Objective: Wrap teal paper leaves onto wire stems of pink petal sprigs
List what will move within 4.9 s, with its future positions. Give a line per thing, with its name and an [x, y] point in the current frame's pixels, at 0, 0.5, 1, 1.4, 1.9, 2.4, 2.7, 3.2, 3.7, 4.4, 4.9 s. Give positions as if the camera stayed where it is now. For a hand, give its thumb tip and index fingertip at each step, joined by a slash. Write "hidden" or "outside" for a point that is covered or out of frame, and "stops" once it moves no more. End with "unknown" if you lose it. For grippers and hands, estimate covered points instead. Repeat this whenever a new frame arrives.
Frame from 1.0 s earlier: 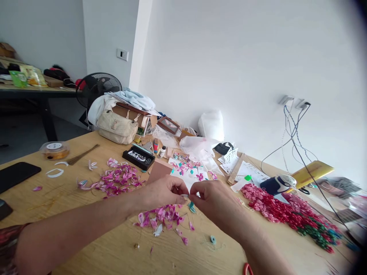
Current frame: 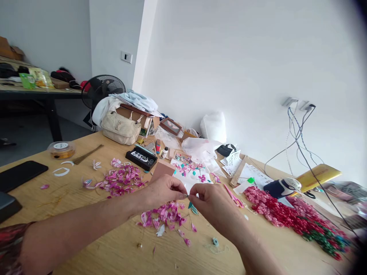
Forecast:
teal leaf sprig on wire stem: [191, 205] [187, 205] [185, 193] [179, 184] [189, 203] [180, 190] [189, 205] [182, 185] [178, 175] [174, 167] [186, 180]
left hand: [187, 196]/[187, 199] [182, 197]/[183, 199] [183, 190]/[179, 191] [175, 180]/[175, 183] [182, 196]/[182, 200] [175, 187]/[175, 191] [183, 198]/[183, 202] [177, 182]/[177, 185] [174, 173]/[169, 174] [170, 165]/[168, 168] [183, 177]/[180, 181]
right hand: [196, 195]/[192, 205] [194, 195]/[191, 205] [181, 184]/[183, 193] [170, 197]/[168, 206] [185, 185]/[186, 192] [172, 203]/[169, 215] [186, 185]/[187, 193] [173, 203]/[172, 215] [193, 218]/[190, 226] unknown

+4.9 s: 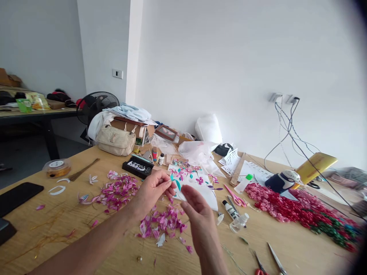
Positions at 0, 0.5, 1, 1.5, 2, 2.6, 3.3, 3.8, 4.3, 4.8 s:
teal leaf sprig on wire stem: [177, 183] [176, 203] [177, 199] [178, 216] [177, 199] [184, 209] [187, 220] [179, 191] [186, 204] [181, 206]
left hand: [173, 181]/[171, 185] [173, 197]/[175, 205] [173, 194]/[171, 195] [176, 211]/[179, 218] [172, 195]/[172, 196] [180, 201]/[178, 202] [187, 213]/[183, 213] [176, 188]/[175, 191] [186, 199]/[181, 200] [177, 205]/[178, 210]
right hand: [181, 200]/[184, 187] [176, 215]/[174, 227] [175, 201]/[173, 211] [185, 213]/[182, 224] [171, 216]/[169, 229] [182, 194]/[180, 202] [197, 197]/[195, 205] [173, 209]/[168, 220] [182, 198]/[180, 207] [186, 209]/[182, 219]

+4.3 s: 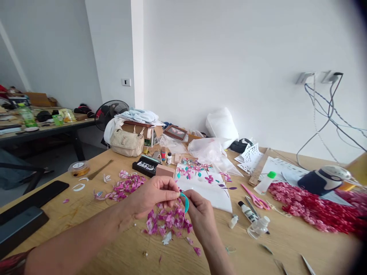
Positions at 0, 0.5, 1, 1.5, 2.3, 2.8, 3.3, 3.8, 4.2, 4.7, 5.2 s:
teal leaf sprig on wire stem: [185, 200] [180, 202] [184, 193] [185, 218] [186, 219] [182, 190] [180, 219] [173, 198] [184, 201] [181, 210] [179, 188]
left hand: [182, 195]/[178, 196] [176, 202]/[177, 207] [178, 188]/[177, 189] [181, 210]/[181, 212] [182, 212]/[181, 213] [175, 186]/[174, 187] [178, 211]/[178, 216] [172, 193]/[171, 199] [177, 195]/[175, 197] [177, 202]/[178, 207] [173, 185]/[173, 187]
right hand: [182, 194]/[180, 204] [184, 205]/[181, 216] [175, 198]/[173, 207] [191, 194]/[190, 204] [192, 195]/[189, 203] [176, 198]/[174, 205] [188, 197]/[184, 206] [174, 210]/[169, 215] [182, 195]/[181, 204] [186, 204]/[182, 214] [170, 205]/[171, 218]

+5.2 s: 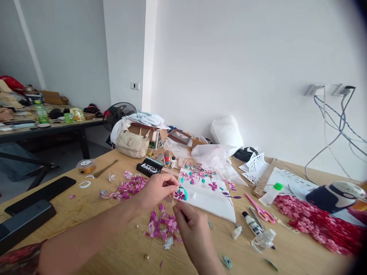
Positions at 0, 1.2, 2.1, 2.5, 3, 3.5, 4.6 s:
teal leaf sprig on wire stem: [184, 192] [185, 221] [192, 215] [185, 198] [189, 204] [187, 220] [190, 204]
left hand: [178, 189]/[179, 190] [182, 215]/[181, 215] [187, 208]/[185, 210] [177, 194]/[180, 198] [185, 198]/[183, 199] [182, 211]/[184, 214] [185, 199]/[182, 199]
right hand: [175, 208]/[175, 222] [195, 202]/[191, 209] [191, 199]/[187, 207] [175, 209]/[172, 221] [185, 200]/[182, 209] [194, 205]/[188, 211] [181, 203]/[178, 211]

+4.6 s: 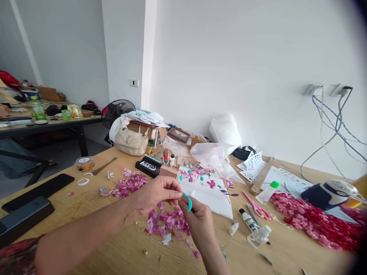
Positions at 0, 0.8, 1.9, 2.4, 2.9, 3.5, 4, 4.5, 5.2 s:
teal leaf sprig on wire stem: [189, 201] [190, 201] [185, 185] [189, 189] [188, 188] [185, 189] [177, 204] [184, 192] [183, 194]
left hand: [184, 195]/[181, 196] [184, 195]/[182, 195] [178, 182]/[177, 185] [178, 185]/[182, 188] [178, 184]/[181, 188] [177, 184]/[176, 188] [172, 197]/[173, 203] [175, 188]/[175, 192] [176, 189]/[175, 192]
right hand: [180, 200]/[177, 207] [182, 199]/[182, 209] [178, 182]/[179, 188] [184, 184]/[184, 188] [183, 185]/[182, 189] [179, 185]/[179, 189] [180, 201]/[180, 211] [172, 209]/[169, 217] [172, 210]/[169, 218]

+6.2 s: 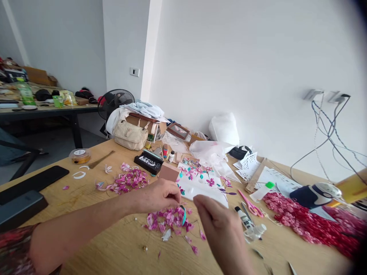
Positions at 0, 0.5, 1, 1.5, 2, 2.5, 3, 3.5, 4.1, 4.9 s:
teal leaf sprig on wire stem: [184, 214] [186, 196] [190, 202] [187, 223] [186, 201] [187, 202] [191, 219] [186, 216] [186, 206] [195, 222]
left hand: [178, 203]/[180, 209] [179, 191]/[178, 194] [183, 196]/[179, 197] [181, 212]/[180, 213] [179, 197]/[179, 200] [180, 195]/[178, 198] [183, 209]/[181, 211] [179, 206]/[180, 211] [179, 198]/[180, 204] [186, 213]/[185, 215]
right hand: [194, 203]/[189, 206] [178, 216]/[172, 221] [183, 201]/[179, 208] [197, 198]/[193, 204] [181, 215]/[176, 223] [178, 206]/[176, 216] [189, 196]/[187, 203] [193, 204]/[189, 212] [193, 204]/[187, 211] [195, 196]/[192, 204]

